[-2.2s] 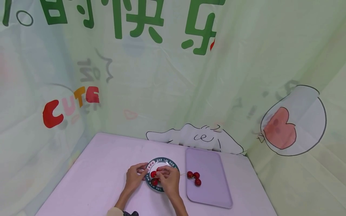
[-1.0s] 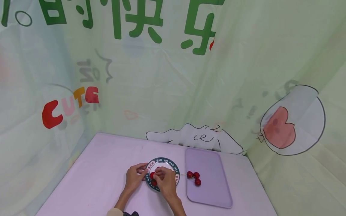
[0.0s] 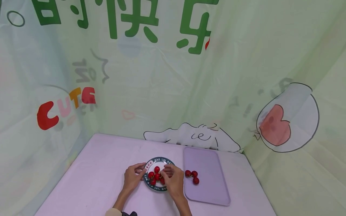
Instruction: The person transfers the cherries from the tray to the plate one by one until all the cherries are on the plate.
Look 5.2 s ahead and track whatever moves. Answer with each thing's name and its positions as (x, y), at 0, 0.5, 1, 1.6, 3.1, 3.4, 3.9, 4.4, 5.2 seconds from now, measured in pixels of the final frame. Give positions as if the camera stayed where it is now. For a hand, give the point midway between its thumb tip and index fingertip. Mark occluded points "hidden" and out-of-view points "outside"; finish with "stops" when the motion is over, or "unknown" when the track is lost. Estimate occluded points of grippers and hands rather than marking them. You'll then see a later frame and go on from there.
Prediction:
right hand: (170, 168) (179, 169) (186, 169) (193, 170) (197, 173) (197, 173) (198, 172) (201, 172) (205, 171)

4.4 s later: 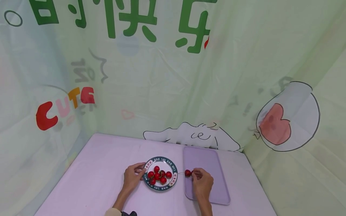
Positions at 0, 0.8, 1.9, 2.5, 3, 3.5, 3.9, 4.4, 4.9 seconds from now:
red cherry: (193, 173) (193, 173) (188, 170) (183, 169) (180, 169) (176, 168) (172, 168) (169, 168) (168, 168)
right hand: (201, 171) (205, 170) (201, 168) (198, 167) (195, 167) (190, 167) (187, 166) (184, 166) (182, 166)

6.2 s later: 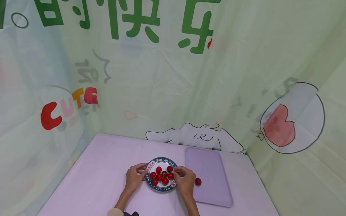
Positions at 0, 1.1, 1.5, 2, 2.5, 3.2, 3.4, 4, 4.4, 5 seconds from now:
right hand: (182, 170) (192, 170) (195, 172) (200, 173) (200, 176) (198, 178) (198, 178) (200, 177) (204, 174) (204, 174)

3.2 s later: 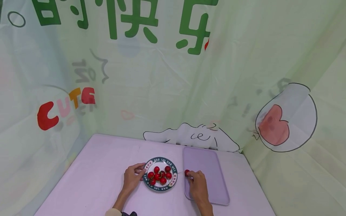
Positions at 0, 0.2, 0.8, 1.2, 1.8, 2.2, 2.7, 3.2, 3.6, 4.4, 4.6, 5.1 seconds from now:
red cherry: (195, 179) (195, 179) (195, 179) (192, 181) (189, 180) (188, 180) (187, 179) (183, 178) (179, 178) (170, 179) (167, 180) (163, 181)
right hand: (196, 177) (195, 177) (198, 176) (201, 173) (202, 173) (202, 174) (202, 174) (198, 172) (194, 172) (185, 173) (182, 173) (178, 174)

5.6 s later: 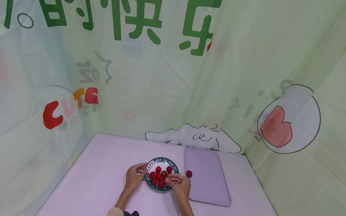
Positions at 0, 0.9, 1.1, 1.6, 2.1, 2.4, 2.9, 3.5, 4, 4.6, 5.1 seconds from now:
right hand: (176, 177) (173, 179) (173, 180) (177, 179) (185, 173) (189, 171) (190, 170) (189, 172) (188, 172) (188, 171) (192, 169)

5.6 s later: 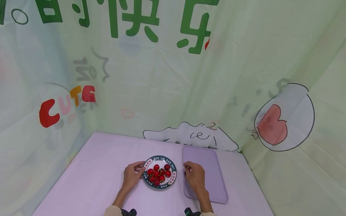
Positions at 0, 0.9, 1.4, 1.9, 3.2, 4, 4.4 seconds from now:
red cherry: (185, 173) (186, 174) (186, 174) (186, 173) (181, 170) (177, 169) (175, 168)

